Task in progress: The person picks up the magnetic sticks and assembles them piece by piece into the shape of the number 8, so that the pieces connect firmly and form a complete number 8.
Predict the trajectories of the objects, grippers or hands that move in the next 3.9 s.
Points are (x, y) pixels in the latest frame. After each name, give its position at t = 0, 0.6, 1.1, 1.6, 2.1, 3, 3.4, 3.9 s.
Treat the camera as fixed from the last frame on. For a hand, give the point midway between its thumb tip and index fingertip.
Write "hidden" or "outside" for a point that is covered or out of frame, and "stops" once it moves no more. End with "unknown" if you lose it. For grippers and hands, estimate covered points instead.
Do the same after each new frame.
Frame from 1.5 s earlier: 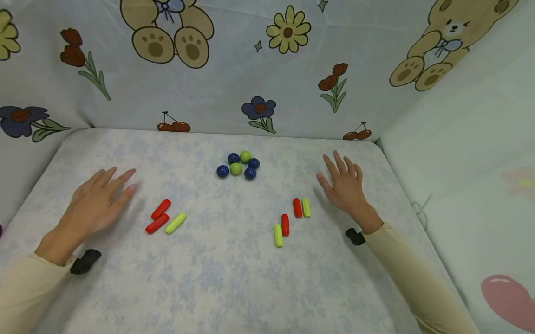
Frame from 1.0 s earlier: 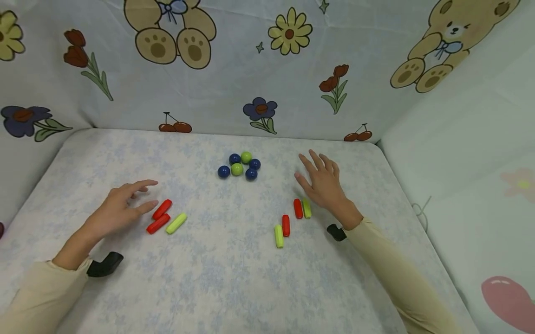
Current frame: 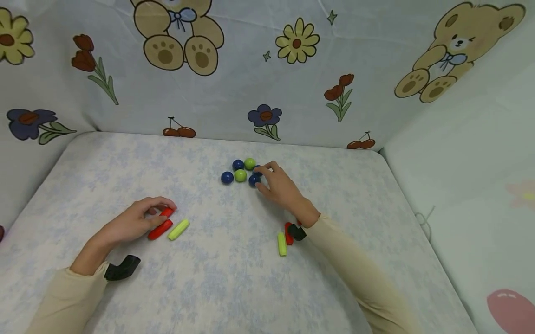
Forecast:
red magnetic stick: (166, 213) (166, 214) (168, 213) (167, 213) (169, 211) (201, 208) (220, 210) (237, 214)
blue magnetic ball: (254, 180) (254, 182) (259, 187) (257, 210) (261, 215) stops
left hand: (175, 214) (176, 215) (175, 215) (175, 215) (176, 212) (207, 211) (229, 213) (245, 216)
right hand: (258, 178) (254, 182) (257, 187) (256, 212) (256, 219) stops

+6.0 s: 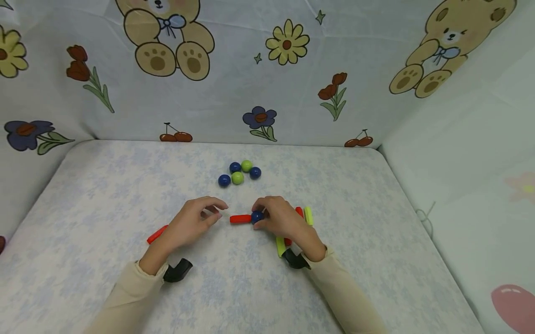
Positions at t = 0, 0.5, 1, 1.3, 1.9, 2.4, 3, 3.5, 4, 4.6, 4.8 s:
blue magnetic ball: (224, 181) (224, 181) (224, 181) (220, 185) (218, 205) (221, 215) stops
left hand: (227, 213) (222, 183) (229, 180) (225, 184) (223, 205) (225, 215) (226, 218) (207, 215) (188, 228) (188, 236) (193, 233)

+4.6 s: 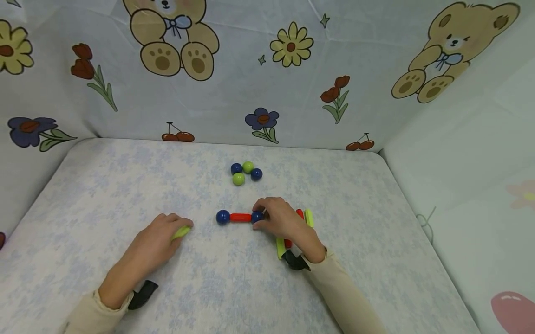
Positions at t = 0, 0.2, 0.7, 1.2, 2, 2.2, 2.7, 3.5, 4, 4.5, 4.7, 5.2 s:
lime green magnetic stick: (181, 232) (182, 234) (205, 232) (216, 235) stops
blue magnetic ball: (257, 174) (257, 174) (257, 174) (257, 174) (257, 174) (257, 174) (257, 174) (261, 179) (265, 185) (266, 193) (266, 197) (252, 217)
left hand: (189, 236) (194, 233) (214, 223) (222, 221) stops
right hand: (255, 220) (255, 220) (254, 218) (255, 218) (254, 217) (254, 216) (261, 183) (261, 178) (264, 187) (266, 194) (263, 199) (251, 221)

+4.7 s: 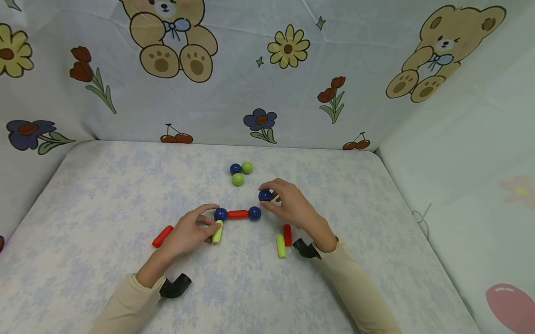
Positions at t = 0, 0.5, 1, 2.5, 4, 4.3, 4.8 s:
blue magnetic ball: (265, 196) (252, 216) (237, 236) (216, 252) stops
left hand: (223, 217) (222, 217) (223, 217) (224, 217) (224, 221) (223, 226) (223, 242)
right hand: (263, 198) (251, 220) (235, 239) (219, 256) (279, 245) (281, 245) (274, 246)

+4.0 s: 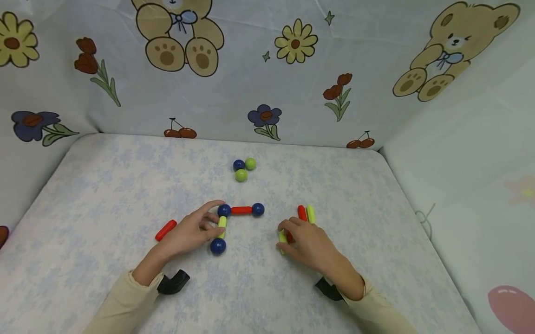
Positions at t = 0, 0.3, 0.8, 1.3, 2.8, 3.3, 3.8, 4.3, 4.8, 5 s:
lime green magnetic stick: (283, 241) (283, 241) (278, 241) (258, 239) (235, 246) stops
lime green magnetic ball: (241, 175) (241, 175) (241, 175) (241, 175) (241, 175) (241, 175) (241, 175) (239, 175) (246, 179) (251, 180)
left hand: (227, 217) (227, 222) (226, 239) (226, 241) (231, 251) stops
right hand: (282, 242) (284, 242) (277, 243) (258, 242) (234, 248) (246, 207) (247, 178) (242, 175) (248, 179) (252, 181)

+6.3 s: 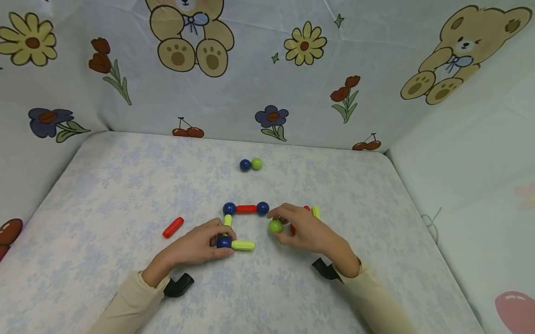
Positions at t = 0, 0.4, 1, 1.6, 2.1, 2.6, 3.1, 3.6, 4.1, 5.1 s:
blue magnetic ball: (262, 209) (262, 209) (262, 209) (262, 209) (262, 209) (262, 209) (262, 209) (262, 209) (262, 209) (260, 198)
blue magnetic ball: (229, 209) (229, 209) (229, 209) (229, 209) (229, 209) (229, 209) (229, 209) (229, 209) (229, 209) (228, 197)
blue magnetic ball: (224, 242) (225, 242) (225, 243) (225, 242) (225, 242) (225, 243) (225, 243) (225, 240) (225, 240) (225, 229)
lime green magnetic stick: (242, 245) (242, 245) (242, 245) (242, 245) (242, 245) (242, 245) (242, 245) (242, 245) (242, 245) (243, 230)
lime green magnetic ball: (275, 226) (267, 241) (262, 244) (262, 244) (262, 244) (262, 244) (262, 244) (262, 244) (262, 244) (261, 230)
red magnetic stick: (293, 229) (293, 229) (293, 229) (293, 229) (292, 230) (270, 222) (262, 224) (262, 225) (262, 224) (261, 213)
right hand: (276, 229) (267, 244) (264, 248) (290, 228) (291, 235) (269, 221) (264, 212) (264, 213) (265, 213) (258, 217)

